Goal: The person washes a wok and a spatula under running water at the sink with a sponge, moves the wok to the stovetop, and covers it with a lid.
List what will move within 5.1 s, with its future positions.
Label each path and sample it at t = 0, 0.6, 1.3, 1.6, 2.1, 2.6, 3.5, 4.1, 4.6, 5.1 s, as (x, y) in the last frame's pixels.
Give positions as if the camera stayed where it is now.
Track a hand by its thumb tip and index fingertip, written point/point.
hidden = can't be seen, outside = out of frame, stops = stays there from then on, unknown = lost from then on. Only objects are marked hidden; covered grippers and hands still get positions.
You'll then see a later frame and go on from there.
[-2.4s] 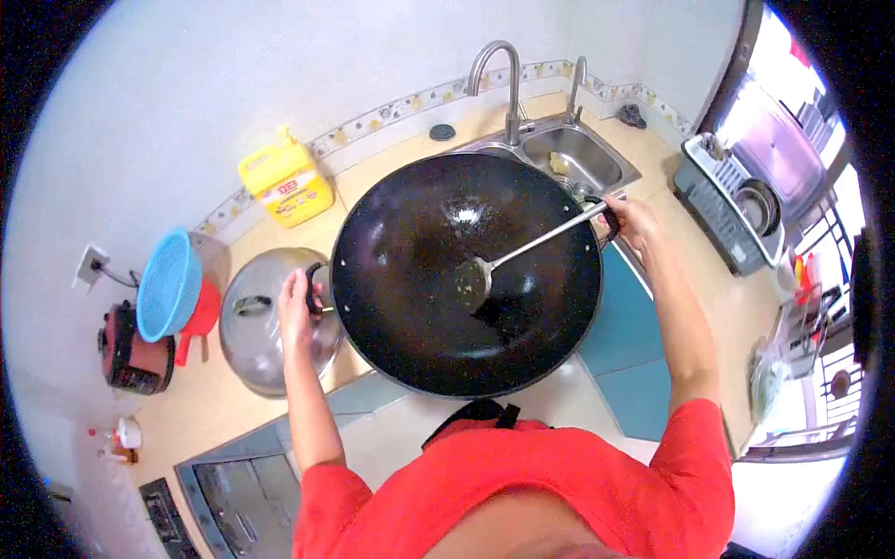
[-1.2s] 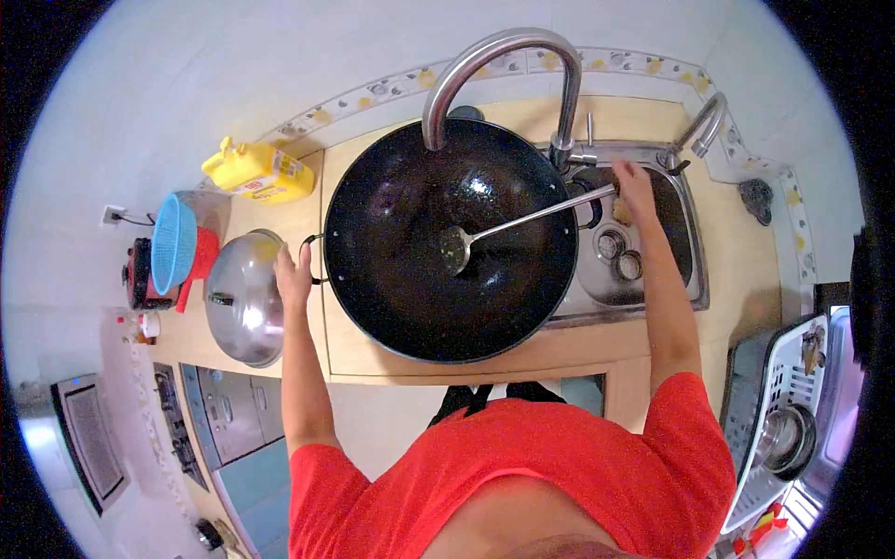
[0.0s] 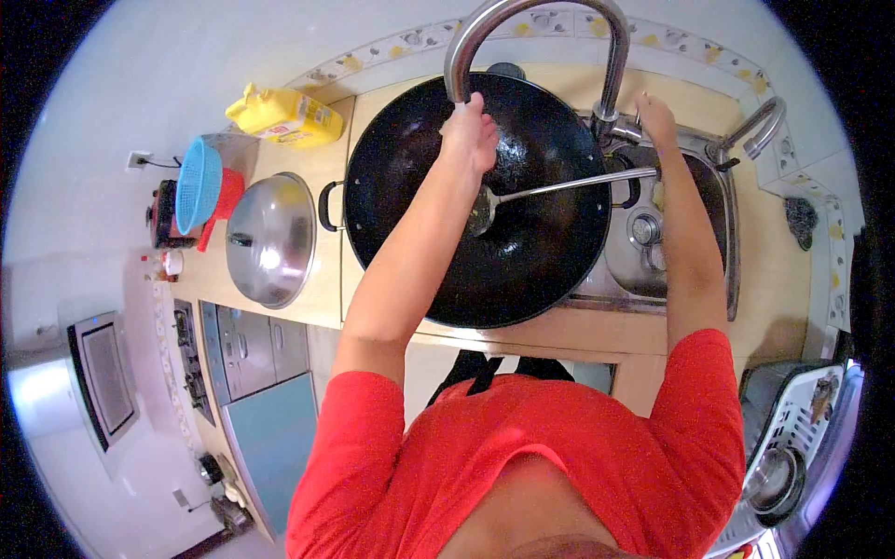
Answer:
long metal spatula: (548, 189) (548, 184) (546, 181) (532, 179) (507, 178) (584, 252) (564, 131) (519, 88) (474, 104) (496, 130)
left hand: (476, 90)/(480, 109) (488, 104)/(497, 114) (375, 182)/(381, 192) (380, 193)/(379, 202) (367, 201)/(372, 190) (376, 236)/(368, 210) (326, 271)/(314, 239) (335, 274)/(323, 243) (332, 285)/(321, 255) (333, 292)/(323, 263)
right hand: (635, 93)/(641, 103) (576, 187)/(577, 176) (578, 211)/(590, 206) (545, 192)/(568, 183) (511, 186)/(531, 192) (608, 262)/(611, 248) (563, 125)/(568, 123) (535, 94)/(529, 86) (488, 116)/(485, 111) (514, 141)/(510, 134)

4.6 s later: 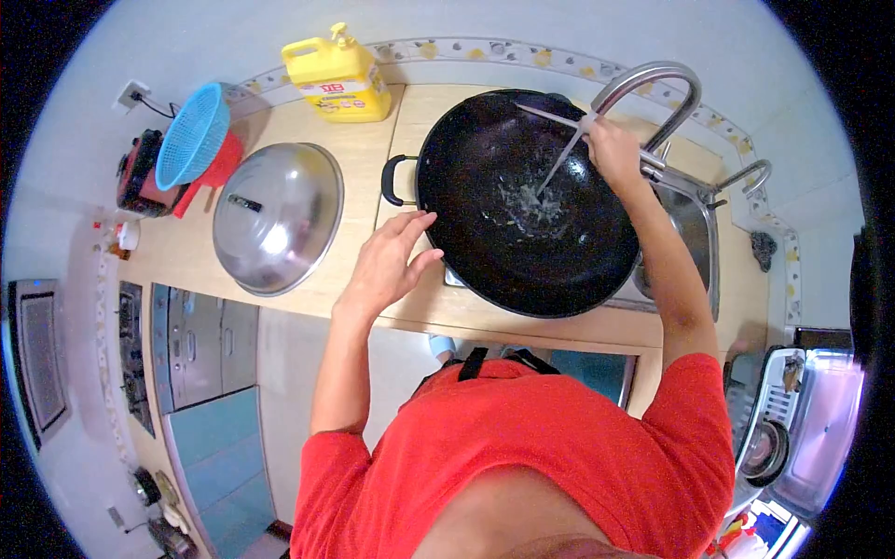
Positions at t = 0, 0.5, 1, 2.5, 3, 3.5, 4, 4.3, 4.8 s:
large black wok: (529, 204) (529, 204) (529, 204) (529, 204) (529, 204) (520, 204) (518, 208) (477, 233) (445, 230)
long metal spatula: (571, 123) (584, 149) (628, 268) (575, 232) (516, 221) (405, 134) (387, 94) (365, 31) outside
left hand: (437, 251)/(431, 215) (439, 258)/(435, 222) (440, 259)/(436, 224) (520, 287)/(520, 256) (510, 255)/(511, 255) (376, 211)/(372, 203) (398, 172)/(400, 166) (346, 121)/(354, 114) (348, 13)/(348, 23)
right hand: (592, 136)/(590, 131) (609, 160)/(605, 154) (665, 250)/(660, 248) (588, 252)/(572, 246) (524, 232)/(513, 225) (657, 212)/(667, 207) (645, 210)/(654, 211) (618, 256)/(627, 254) (570, 306)/(573, 315)

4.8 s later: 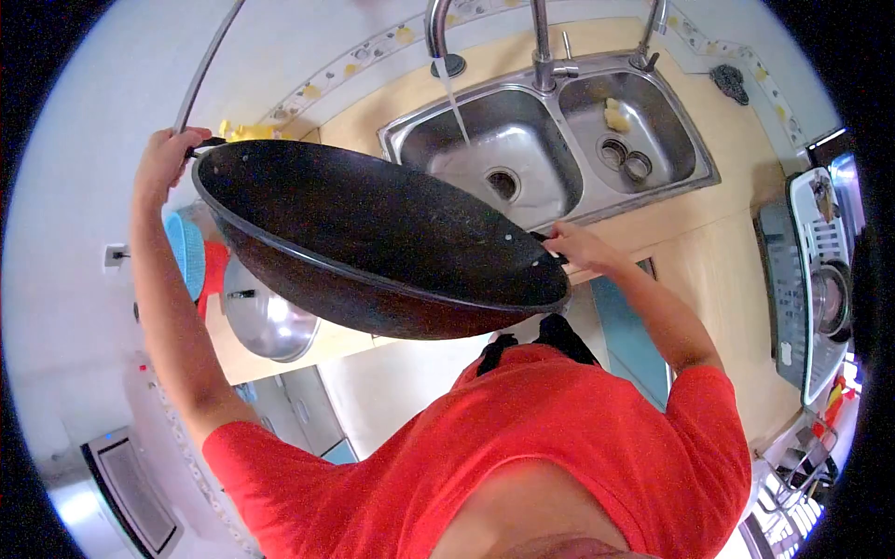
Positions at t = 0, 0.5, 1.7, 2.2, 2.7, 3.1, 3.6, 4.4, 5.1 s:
large black wok: (380, 238) (395, 217) (463, 162) (463, 162) (463, 162) (463, 162) (462, 166) (439, 137) (434, 242)
long metal spatula: (208, 56) (211, 49) (321, 174) (409, 158) (415, 156) (391, 187) (297, 179) (257, 143) (264, 112)
left hand: (195, 135)/(204, 137) (204, 137)/(209, 143) (314, 237)/(308, 239) (361, 210)/(356, 208) (374, 204)/(367, 197) (374, 249)/(372, 260) (333, 232)/(327, 223) (302, 196)/(296, 186) (258, 191)/(264, 183)
right hand: (540, 243)/(553, 249) (559, 205)/(567, 211) (559, 33)/(574, 48) (555, 38)/(560, 43) (556, 40)/(558, 41) (586, 57)/(593, 67) (572, 91)/(582, 97) (583, 61)/(599, 68) (605, 216)/(609, 216)

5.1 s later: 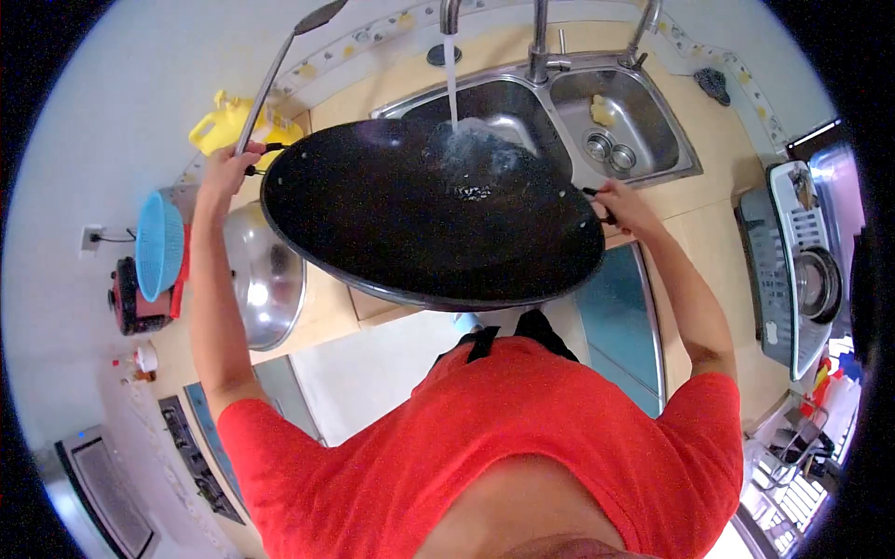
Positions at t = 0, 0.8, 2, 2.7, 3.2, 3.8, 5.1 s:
large black wok: (432, 214) (437, 181) (457, 148) stops
long metal spatula: (270, 75) (262, 68) (368, 172) (396, 198) (397, 194) (404, 193) (370, 166)
yellow sponge: (601, 110) (601, 110) (614, 100) (469, 142) (480, 125) (424, 159) (484, 156)
left hand: (254, 155)/(261, 149) (255, 160)/(255, 159) (384, 230)/(383, 225) (408, 228)/(412, 223) (396, 213)/(409, 212) (405, 218)/(410, 221) (384, 222)/(364, 202)
right hand: (598, 195)/(601, 196) (578, 143)/(580, 144) (619, 102)/(616, 99) (498, 124)/(493, 106) (471, 116)/(481, 112) (433, 155)/(433, 148) (479, 154)/(481, 158)

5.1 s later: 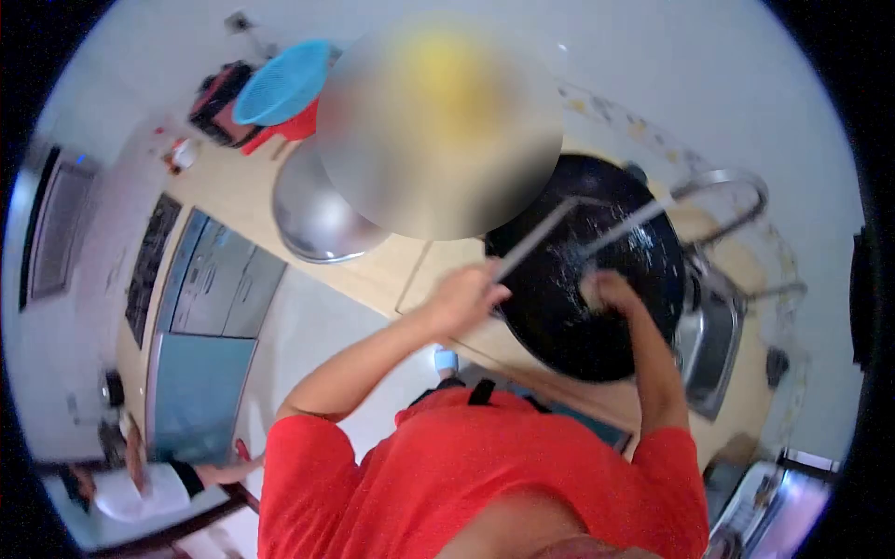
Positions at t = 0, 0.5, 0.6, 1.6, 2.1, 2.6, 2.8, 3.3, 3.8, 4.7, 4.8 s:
long metal spatula: (531, 240) (534, 277) (534, 281) (594, 241) (607, 230) (621, 186) (594, 234) (611, 201) (603, 189) (573, 215) (596, 226)
yellow sponge: (592, 291) (576, 231) (592, 271) (615, 205) (610, 184) (580, 221) (593, 205) (582, 230) (590, 238) (620, 280) (618, 272)
left hand: (499, 290)/(501, 260) (473, 315)/(471, 297) (467, 322)/(465, 305) (561, 306)/(556, 289) (570, 308)/(562, 290) (593, 242)/(588, 267) (580, 282)/(563, 288) (589, 271)/(574, 275) (604, 101)/(610, 128) (635, 203)/(617, 214) (648, 224)/(630, 233)
right hand: (590, 284)/(587, 287) (583, 237)/(582, 226) (590, 244)/(592, 238) (648, 203)/(635, 189) (649, 164)/(632, 165) (608, 180)/(599, 189) (618, 166)/(608, 174) (609, 190)/(601, 206) (589, 186)/(588, 197) (618, 298)/(621, 284) (607, 293)/(609, 279)

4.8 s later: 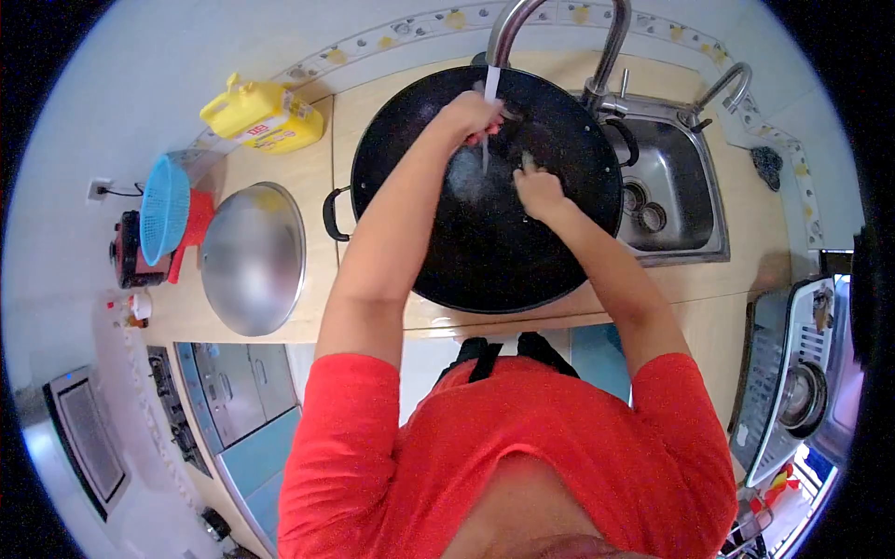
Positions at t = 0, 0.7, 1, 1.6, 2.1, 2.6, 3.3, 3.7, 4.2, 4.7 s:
large black wok: (487, 189) (487, 189) (487, 189) (487, 189) (487, 189) (487, 189) (487, 189) (476, 188) (474, 191) (404, 208)
long metal spatula: (454, 144) (448, 223) (438, 234) (400, 219) (397, 202) (382, 192) (298, 230) (318, 211) (323, 203) (251, 258)
yellow sponge: (526, 165) (475, 131) (447, 136) (509, 134) (505, 179) (503, 213) (513, 171) (548, 101) (382, 180) (505, 243)
left hand: (507, 104)/(497, 125) (479, 159)/(487, 162) (466, 160)/(476, 158) (461, 202)/(460, 202) (411, 199)/(408, 202) (405, 189)/(400, 192) (310, 230)/(305, 212) (336, 219)/(331, 198) (336, 220)/(337, 204) (288, 265)/(287, 245)
right hand: (527, 192)/(522, 177) (480, 138)/(479, 126) (454, 129)/(459, 124) (505, 131)/(509, 137) (491, 150)/(502, 151) (486, 204)/(496, 201) (526, 154)/(526, 161) (545, 95)/(547, 90) (379, 183)/(379, 181) (516, 248)/(510, 242)

